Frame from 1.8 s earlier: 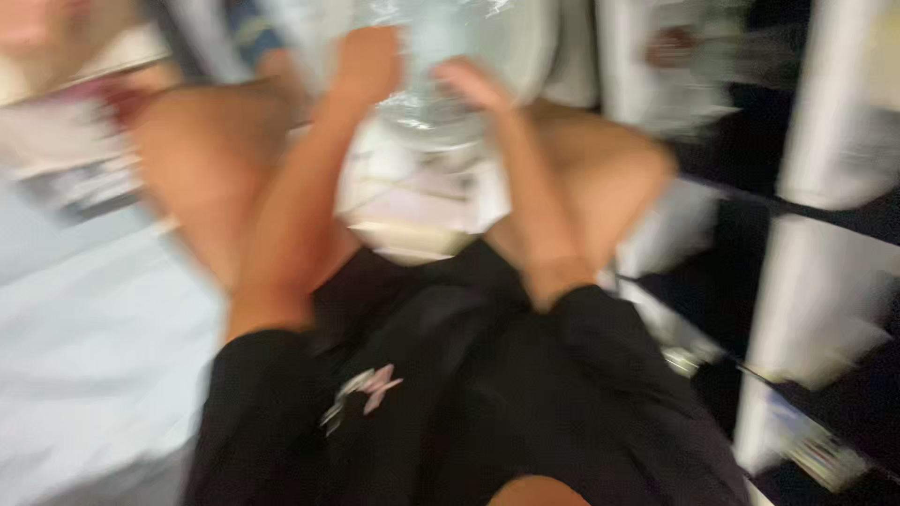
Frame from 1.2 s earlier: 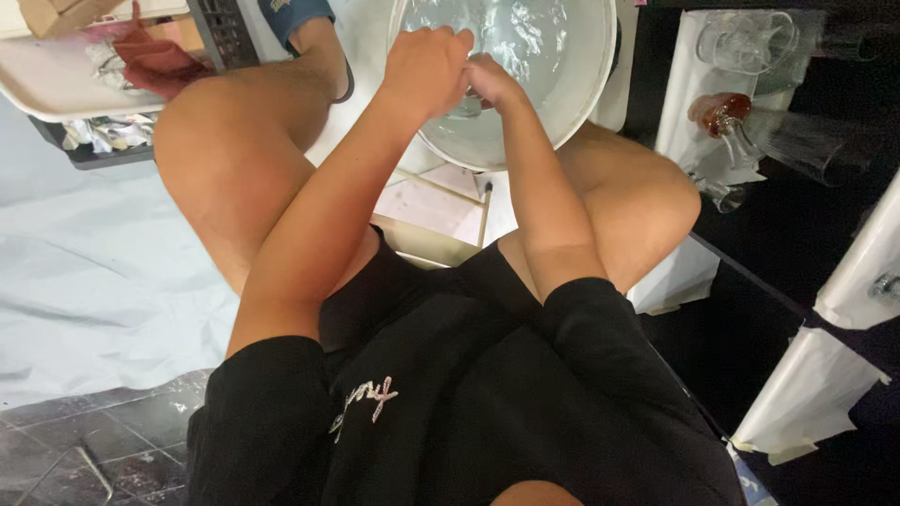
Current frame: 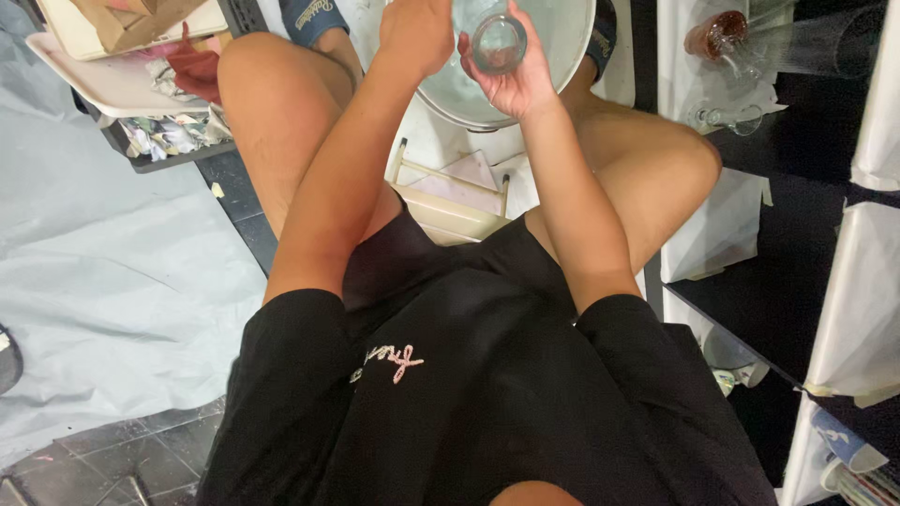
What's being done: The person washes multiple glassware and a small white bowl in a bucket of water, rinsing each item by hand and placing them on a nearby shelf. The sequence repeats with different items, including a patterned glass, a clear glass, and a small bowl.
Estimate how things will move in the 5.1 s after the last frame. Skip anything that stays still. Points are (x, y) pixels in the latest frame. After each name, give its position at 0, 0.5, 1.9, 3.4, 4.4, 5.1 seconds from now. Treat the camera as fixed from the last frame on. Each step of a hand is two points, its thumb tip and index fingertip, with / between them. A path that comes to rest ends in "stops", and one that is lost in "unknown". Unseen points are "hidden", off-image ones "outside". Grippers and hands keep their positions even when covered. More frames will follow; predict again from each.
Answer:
tall clear glass: (498, 44) (485, 32) (500, 25) (492, 60) (479, 69) (497, 52)
left hand: (449, 29)/(440, 10) (450, 24)/(439, 23) outside unknown
right hand: (518, 3)/(477, 32) (504, 15)/(467, 27) (469, 47)/outside (502, 30)/(495, 25) (476, 83)/(491, 57) (481, 70)/(494, 37)

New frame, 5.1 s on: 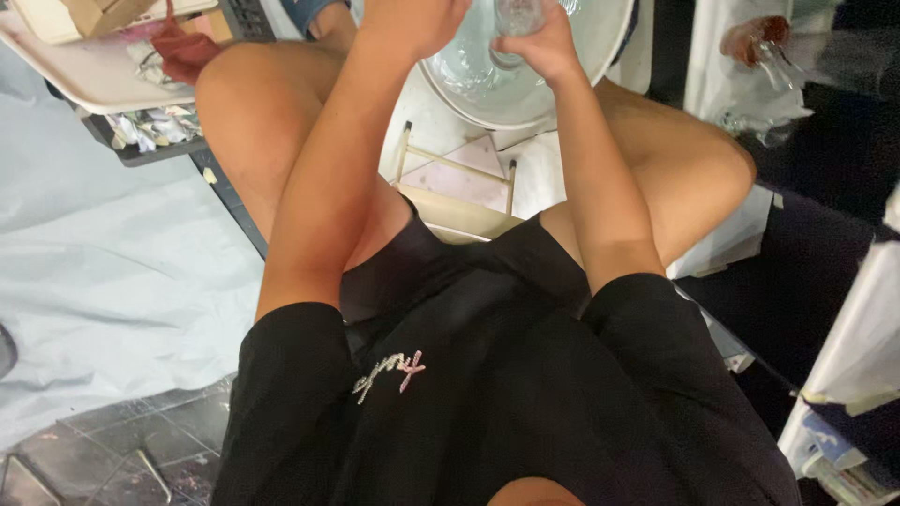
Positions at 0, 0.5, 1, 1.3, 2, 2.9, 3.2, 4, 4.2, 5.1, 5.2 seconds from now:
tall clear glass: (515, 24) (532, 36) (526, 8) (540, 10) (508, 11) (500, 4) (549, 2) (498, 53) (495, 54) (523, 16) (519, 11)
right hand: (496, 44)/(512, 7) (513, 21)/(522, 5) (510, 27)/(535, 5) outside/(531, 2) (490, 35)/outside (482, 54)/outside (507, 43)/outside (499, 91)/(505, 23) (495, 96)/(501, 27) (509, 67)/outside (509, 60)/(542, 8)

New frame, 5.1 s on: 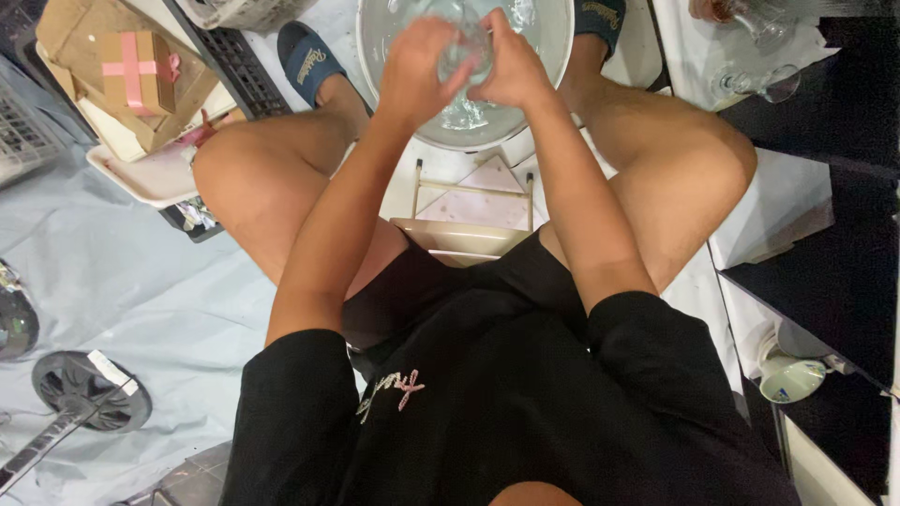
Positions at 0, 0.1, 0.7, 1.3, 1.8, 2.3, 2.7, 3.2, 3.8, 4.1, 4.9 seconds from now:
tall clear glass: (463, 53) (469, 47) (454, 66) (456, 74) (443, 66) (430, 8) (506, 37) (774, 232) outside outside outside
left hand: (468, 64)/(455, 49) (451, 41)/(439, 20) (421, 19)/(406, 3) (442, 8)/outside (435, 6)/outside (452, 5)/outside (511, 80)/outside (693, 255)/(774, 161) (669, 313)/(748, 237) (650, 308)/(723, 242) (669, 269)/(727, 220)
right hand: (475, 98)/(487, 30) (471, 92)/(492, 37) (462, 57)/(472, 56) (461, 43)/(461, 50) (436, 82)/(451, 60) (444, 57)/outside (464, 117)/(516, 7) (754, 262)/(888, 212) outside outside (728, 60)/(752, 48)

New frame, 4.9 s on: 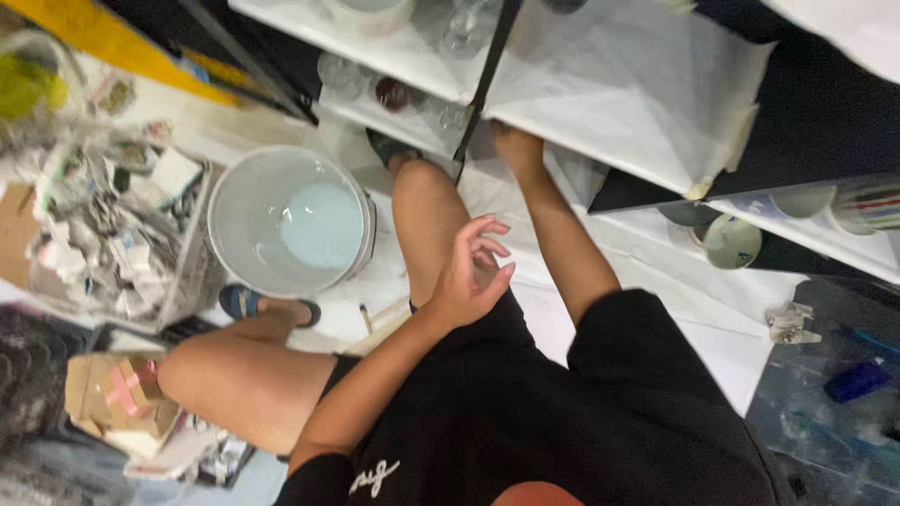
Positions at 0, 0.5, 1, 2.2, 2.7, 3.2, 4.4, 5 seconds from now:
patterned clear glass: hidden (539, 143) (447, 228) (382, 213) (359, 230) (338, 228) (375, 242) (383, 229)
left hand: (508, 267)/(490, 217) (493, 261)/(474, 212) (465, 250)/(436, 208) (273, 271)/(276, 273) unknown
right hand: (494, 118)/(499, 103) (526, 139)/(533, 131) (457, 250)/(462, 223) (375, 224)/(392, 206) (358, 245)/(356, 220) (343, 212)/(343, 196) (360, 246)/(384, 239) (382, 244)/(382, 212)

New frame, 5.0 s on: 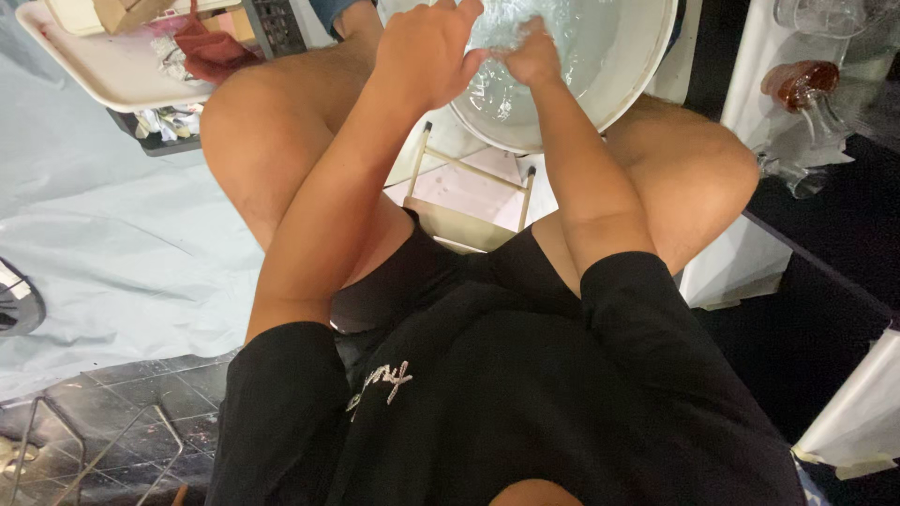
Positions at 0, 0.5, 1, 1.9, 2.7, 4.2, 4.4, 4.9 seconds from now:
patterned clear glass: (506, 38) (536, 7) (550, 20) (516, 39) (522, 40) (519, 14) (517, 14) (499, 12)
left hand: (481, 55)/(470, 13) (489, 49)/outside (525, 49)/outside (517, 64)/(515, 15) (516, 59)/(519, 5) (504, 50)/outside (514, 59)/(491, 9) (500, 42)/outside
right hand: (488, 52)/(526, 21) (516, 24)/outside (561, 42)/outside (539, 70)/(512, 41) (529, 76)/(510, 44) (607, 48)/(608, 4) (600, 47)/outside (607, 55)/(606, 10)

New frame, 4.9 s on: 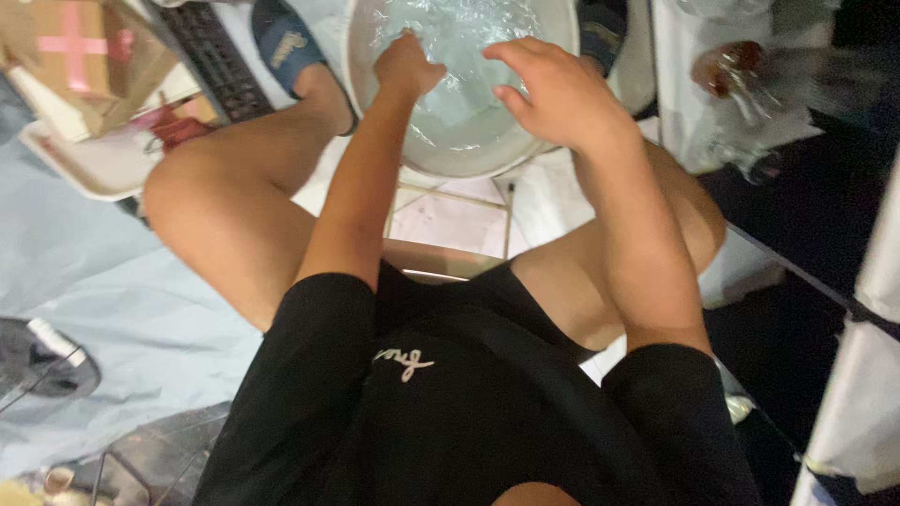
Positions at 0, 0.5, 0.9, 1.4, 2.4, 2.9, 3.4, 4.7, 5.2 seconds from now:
patterned clear glass: (436, 45) (435, 25) (436, 65) (439, 62) (423, 64) (400, 69) (394, 29) hidden hidden
left hand: (441, 73)/(404, 35) (447, 56)/(423, 8) (443, 94)/(425, 25) (424, 85)/(416, 38) (418, 109)/(402, 48) (417, 116)/(389, 68) (418, 103)/(395, 55) (427, 85)/(406, 80) unknown
right hand: (499, 90)/(488, 48) (493, 90)/(474, 51) (466, 99)/(427, 85) (439, 105)/(437, 94) (455, 103)/(432, 68) (469, 92)/(451, 53) (481, 83)/(465, 40) unknown

